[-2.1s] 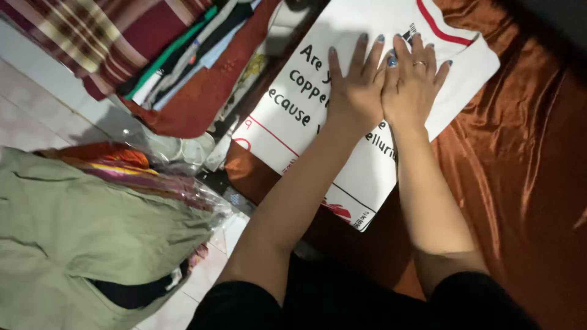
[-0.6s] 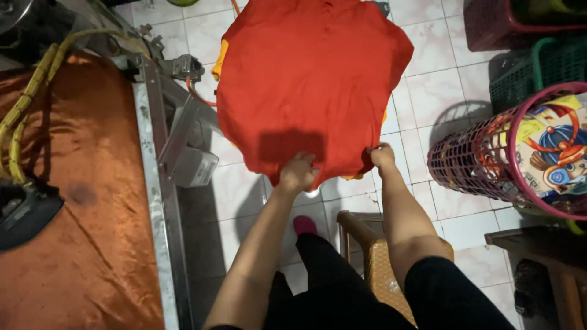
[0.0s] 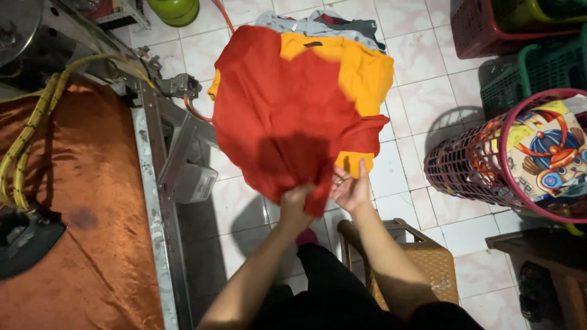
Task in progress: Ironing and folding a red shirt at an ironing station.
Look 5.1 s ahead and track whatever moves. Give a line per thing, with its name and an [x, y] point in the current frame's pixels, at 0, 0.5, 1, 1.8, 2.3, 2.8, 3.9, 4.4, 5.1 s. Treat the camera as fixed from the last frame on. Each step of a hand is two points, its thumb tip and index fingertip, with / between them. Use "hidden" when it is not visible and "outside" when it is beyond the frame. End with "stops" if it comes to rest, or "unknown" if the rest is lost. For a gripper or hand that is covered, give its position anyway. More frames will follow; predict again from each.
red shirt: [289, 119] [291, 143] [279, 214] outside outside outside outside outside outside
steam iron with wooden handle: [23, 238] [23, 238] [23, 238] [23, 238] [23, 238] [23, 238] [23, 238] [0, 250] outside
left hand: [319, 206]/[315, 188] [303, 179]/[293, 129] [235, 306]/[229, 290] outside outside outside outside outside outside
right hand: [359, 161]/[334, 166] [339, 181]/[333, 166] [333, 154]/[314, 130] outside outside outside [43, 329]/outside outside outside

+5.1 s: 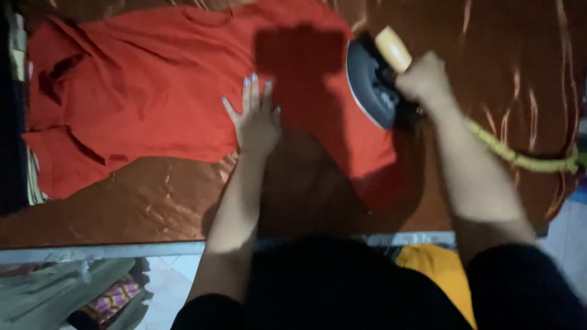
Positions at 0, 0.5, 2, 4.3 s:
red shirt: [202, 92] [201, 95] [211, 88] outside
steam iron with wooden handle: [381, 81] [366, 164] [388, 149] [469, 121]
left hand: [276, 108]/[264, 80] [276, 109]/[266, 81] [282, 110]/[272, 82] outside/[423, 319]
right hand: [392, 79]/[409, 82] [382, 172]/[387, 163] [412, 160]/[419, 151] unknown

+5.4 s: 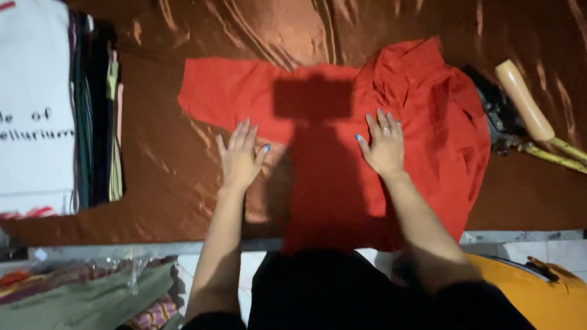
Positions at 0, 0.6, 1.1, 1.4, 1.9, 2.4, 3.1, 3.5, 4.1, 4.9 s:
red shirt: [367, 147] [364, 139] [379, 141] [376, 140] [370, 167] [345, 157] [343, 163] [354, 164] [360, 164] [384, 138]
steam iron with wooden handle: [503, 108] [503, 108] [511, 111] [525, 81] [304, 108] [266, 93] [267, 111] [323, 97] [337, 111] [503, 95]
left hand: [265, 144]/[254, 125] [270, 109]/[256, 83] [354, 151]/[347, 124] [252, 117]/[245, 107] [217, 119]/[213, 118] [218, 123]/[216, 121] [214, 125]/[220, 122] [218, 126]/[224, 126] [213, 126]/[217, 124] [356, 78]/[355, 58]
right hand: [360, 139]/[371, 116] [350, 102]/[358, 77] [503, 103]/[523, 113] [519, 63]/[523, 74] [315, 107]/[322, 69] [272, 94]/[285, 80] [269, 111]/[280, 98] [321, 89]/[337, 85] [343, 109]/[354, 101] [520, 96]/[539, 106]

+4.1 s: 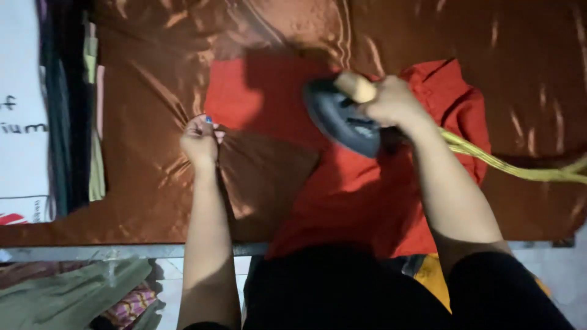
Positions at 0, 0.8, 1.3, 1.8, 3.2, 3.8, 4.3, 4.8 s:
red shirt: [362, 170] [394, 147] [395, 145] [355, 106] [367, 141] [370, 123] [373, 116] [375, 126]
steam iron with wooden handle: [347, 115] [509, 112] [530, 119] [530, 119] [530, 119] [530, 119] [522, 114] [500, 100]
left hand: [206, 118]/[210, 116] [370, 81]/[372, 59] [339, 86]/[330, 84] unknown
right hand: [356, 115]/[367, 107] [527, 115]/[542, 127] [476, 121]/[501, 111] [462, 46]/[474, 27] [466, 199]/[466, 195] [460, 182]/[468, 170] [542, 122]/[568, 121] [534, 98]/[556, 75]

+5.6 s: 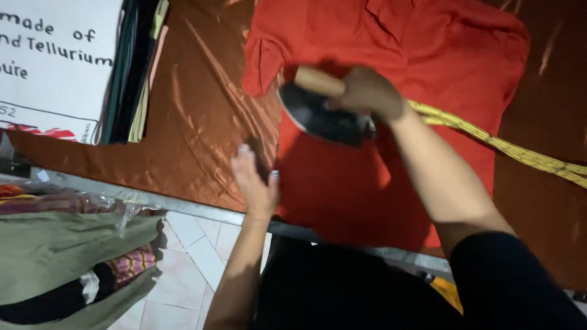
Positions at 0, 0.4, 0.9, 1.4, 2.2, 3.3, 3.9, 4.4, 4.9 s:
red shirt: [390, 128] [387, 137] [393, 132] [388, 117] [392, 131] [393, 126] [370, 97] [399, 89] [391, 90]
steam iron with wooden handle: [326, 108] [352, 126] [384, 166] [446, 148] [377, 129] [541, 173] [557, 164] [552, 166] [485, 138]
left hand: [282, 172]/[258, 150] [309, 181]/[291, 159] [349, 181]/[335, 151] [374, 162]/[366, 127] [293, 137]/[273, 114] [315, 101]/[302, 80] [301, 22]/[292, 8] [401, 188]/[406, 154] [290, 135]/[279, 138]
right hand: [324, 111]/[346, 109] [355, 128]/[372, 119] [395, 174]/[412, 174] [461, 153]/[475, 160] [383, 132]/[405, 129] [553, 173]/[573, 190] [496, 80]/[514, 73] [561, 180]/outside [508, 147]/[535, 122]

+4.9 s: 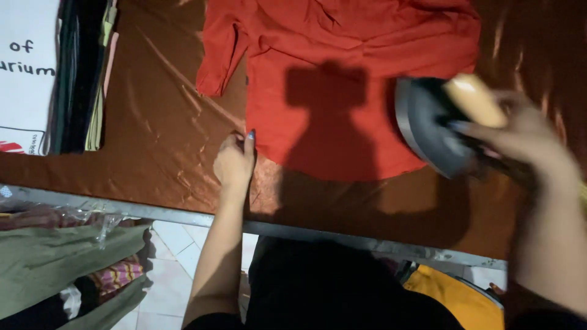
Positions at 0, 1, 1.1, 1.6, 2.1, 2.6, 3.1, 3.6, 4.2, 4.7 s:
red shirt: [349, 82] [348, 76] [352, 77] [355, 81] [355, 79] [354, 82] [357, 88] [357, 88] [350, 86] [340, 160]
steam iron with wooden handle: [442, 124] [341, 116] [341, 131] [381, 105] [430, 133] [400, 115] [284, 166] [494, 144] [521, 148] [521, 148]
left hand: [251, 134]/[242, 138] [244, 141]/[240, 131] [249, 138]/[246, 129] [313, 151]/[293, 118] [342, 160]/[328, 125] [279, 153]/[254, 126] [213, 166]/[177, 152] [317, 156]/[309, 128] [247, 127]/[240, 128] [227, 230]/[230, 220]
right hand: [464, 131]/[490, 104] [349, 124]/[363, 121] [349, 139]/[365, 136] [385, 112]/[403, 117] [436, 137]/[450, 144] [410, 120]/[429, 124] [287, 175]/[297, 165] [505, 140]/[517, 152] [446, 142]/[457, 144] [424, 255]/[425, 241]

